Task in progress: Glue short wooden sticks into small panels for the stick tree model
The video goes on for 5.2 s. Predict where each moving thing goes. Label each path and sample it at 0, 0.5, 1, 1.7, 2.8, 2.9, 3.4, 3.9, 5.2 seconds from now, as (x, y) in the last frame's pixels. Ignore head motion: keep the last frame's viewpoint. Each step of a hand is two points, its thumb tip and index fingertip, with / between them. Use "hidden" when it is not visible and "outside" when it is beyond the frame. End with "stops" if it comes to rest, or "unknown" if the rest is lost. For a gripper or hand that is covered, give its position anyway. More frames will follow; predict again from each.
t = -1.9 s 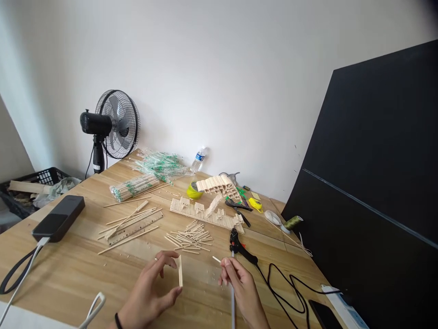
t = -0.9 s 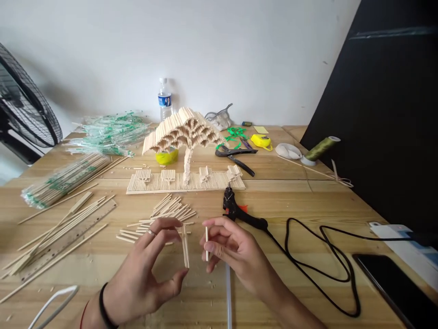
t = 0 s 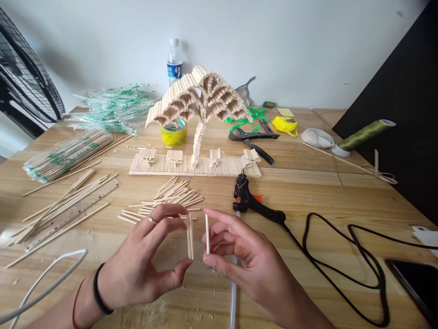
small panel of glued wooden sticks: (190, 236) (193, 240) (196, 244) (198, 247) (197, 247) (197, 247) (198, 250) stops
short wooden stick: (207, 234) (204, 242) (203, 246) (202, 247) (201, 247) (201, 247) (201, 250) stops
left hand: (183, 252)/(189, 231) (184, 257)/(193, 234) (186, 262)/(195, 239) (187, 264)/(197, 241) (189, 265)/(194, 240) (189, 265)/(194, 240) (189, 271)/(195, 243) (189, 269)/(194, 241) (190, 270)/(201, 238)
right hand: (202, 255)/(199, 211) (196, 267)/(194, 215) (193, 271)/(194, 217) (192, 275)/(193, 218) (195, 279)/(197, 217) (195, 278)/(196, 217) (195, 279)/(196, 219) (193, 281)/(195, 219) (195, 273)/(195, 228)

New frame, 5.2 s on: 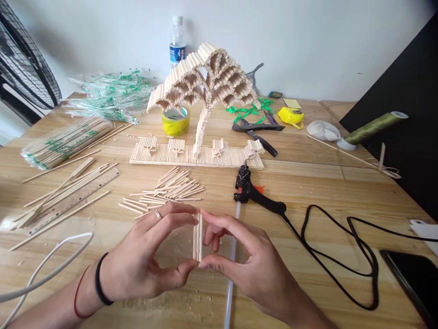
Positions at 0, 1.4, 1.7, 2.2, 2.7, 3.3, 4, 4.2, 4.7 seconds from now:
small panel of glued wooden sticks: (198, 238) (195, 242) (198, 234) (197, 235) (197, 234) (196, 234) (196, 234) (202, 223) (198, 226)
left hand: (190, 256)/(202, 225) (190, 250)/(204, 230) (190, 245)/(203, 225) (193, 244)/(207, 222) (195, 242)/(207, 219) (173, 207)/(179, 202) (180, 210)/(183, 216) (180, 213)/(185, 214) (194, 242)/(207, 210)
right hand: (194, 259)/(196, 216) (204, 244)/(203, 227) (205, 246)/(197, 217) (205, 244)/(193, 216) (206, 242)/(194, 210) (203, 244)/(194, 210) (201, 243)/(191, 213) (205, 235)/(200, 205) (198, 240)/(201, 205)

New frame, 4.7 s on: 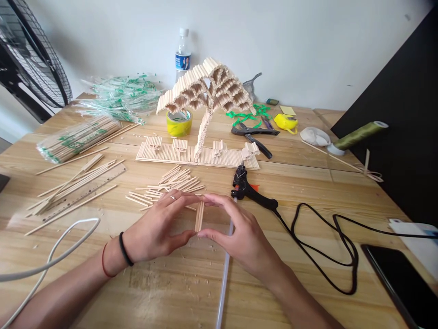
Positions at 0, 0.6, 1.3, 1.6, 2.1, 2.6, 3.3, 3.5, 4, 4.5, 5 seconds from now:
small panel of glued wooden sticks: (199, 217) (198, 218) (192, 217) (187, 208) (185, 208) (182, 192) (185, 196) stops
black hot glue gun: (248, 190) (248, 190) (248, 190) (248, 190) (246, 190) (251, 206) (238, 227) stops
left hand: (196, 230)/(208, 202) (195, 233)/(204, 204) (190, 231)/(199, 203) (186, 223)/(196, 198) (184, 221)/(190, 202) (182, 206)/(178, 191) (183, 210)/(177, 198) (182, 210)/(177, 198) (183, 213)/(178, 198) stops
right hand: (199, 230)/(202, 198) (199, 234)/(201, 199) (212, 215)/(207, 195) (254, 186)/(246, 178) (249, 198)/(245, 187) (229, 202)/(236, 216) (211, 228)/(226, 238) (213, 228)/(228, 240) (214, 228)/(226, 240) (214, 229)/(219, 237) (214, 227)/(221, 238)

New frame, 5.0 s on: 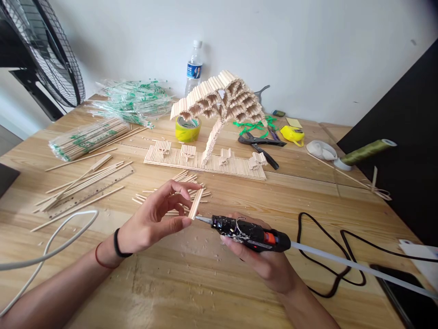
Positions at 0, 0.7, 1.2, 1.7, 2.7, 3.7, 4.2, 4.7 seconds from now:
small panel of glued wooden sticks: (196, 205) (197, 205) (197, 207) (199, 209) (199, 211) (184, 191) (184, 190) (190, 194)
black hot glue gun: (248, 234) (249, 231) (251, 227) (252, 223) (251, 217) (246, 198) stops
left hand: (192, 220)/(188, 205) (193, 221)/(190, 205) (194, 222)/(191, 206) (195, 224)/(193, 208) (196, 228)/(194, 211) (187, 204)/(182, 190) (187, 204)/(182, 188) (190, 206)/(189, 189)
right hand: (222, 235)/(228, 247) (223, 230)/(232, 244) (225, 225)/(238, 242) (226, 221)/(233, 236) (229, 215)/(240, 232) (246, 204)/(245, 193) (200, 217)/(197, 215) (199, 219)/(198, 221)

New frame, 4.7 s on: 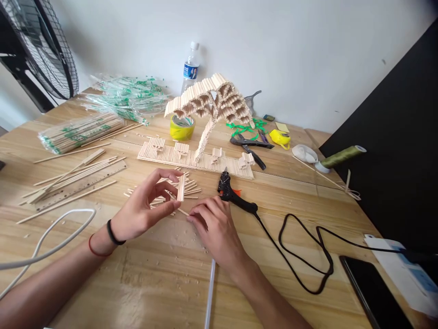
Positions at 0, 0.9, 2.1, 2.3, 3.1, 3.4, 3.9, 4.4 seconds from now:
small panel of glued wooden sticks: (181, 188) (177, 183) (182, 193) (183, 193) (184, 195) (188, 202) (193, 211) (193, 213)
short wooden stick: (184, 213) (201, 211) (206, 204) (204, 203) (212, 196) (208, 203) (210, 205) (204, 209)
left hand: (181, 200)/(180, 184) (178, 195)/(173, 181) (181, 205)/(183, 187) (181, 205)/(183, 188) (182, 208)/(185, 190) (184, 215)/(191, 195) (187, 224)/(198, 205) (186, 225)/(199, 207)
right hand: (189, 214)/(188, 216) (209, 221)/(207, 223) (215, 208)/(204, 203) (218, 207)/(203, 209) (206, 215)/(195, 207) (203, 218)/(200, 191) (205, 222)/(201, 188) (196, 226)/(197, 193)

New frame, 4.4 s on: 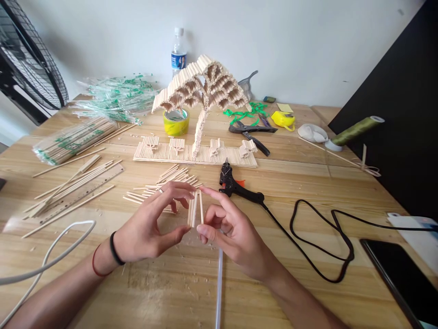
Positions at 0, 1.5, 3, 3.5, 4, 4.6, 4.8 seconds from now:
small panel of glued wooden sticks: (192, 211) (196, 216) (195, 216) (194, 218) (194, 221) stops
short wooden stick: (201, 207) (200, 216) (198, 216) (197, 217) (197, 220) (196, 223) (195, 224)
left hand: (187, 224)/(197, 204) (190, 233)/(199, 208) (189, 234)/(199, 206) (188, 233)/(200, 209) (189, 233)/(202, 210) (188, 234)/(200, 216) (185, 234)/(201, 215)
right hand: (197, 225)/(196, 189) (189, 235)/(198, 194) (193, 236)/(199, 196) (192, 235)/(198, 198) (191, 236)/(198, 199) (191, 237)/(196, 203) (189, 239)/(192, 201)

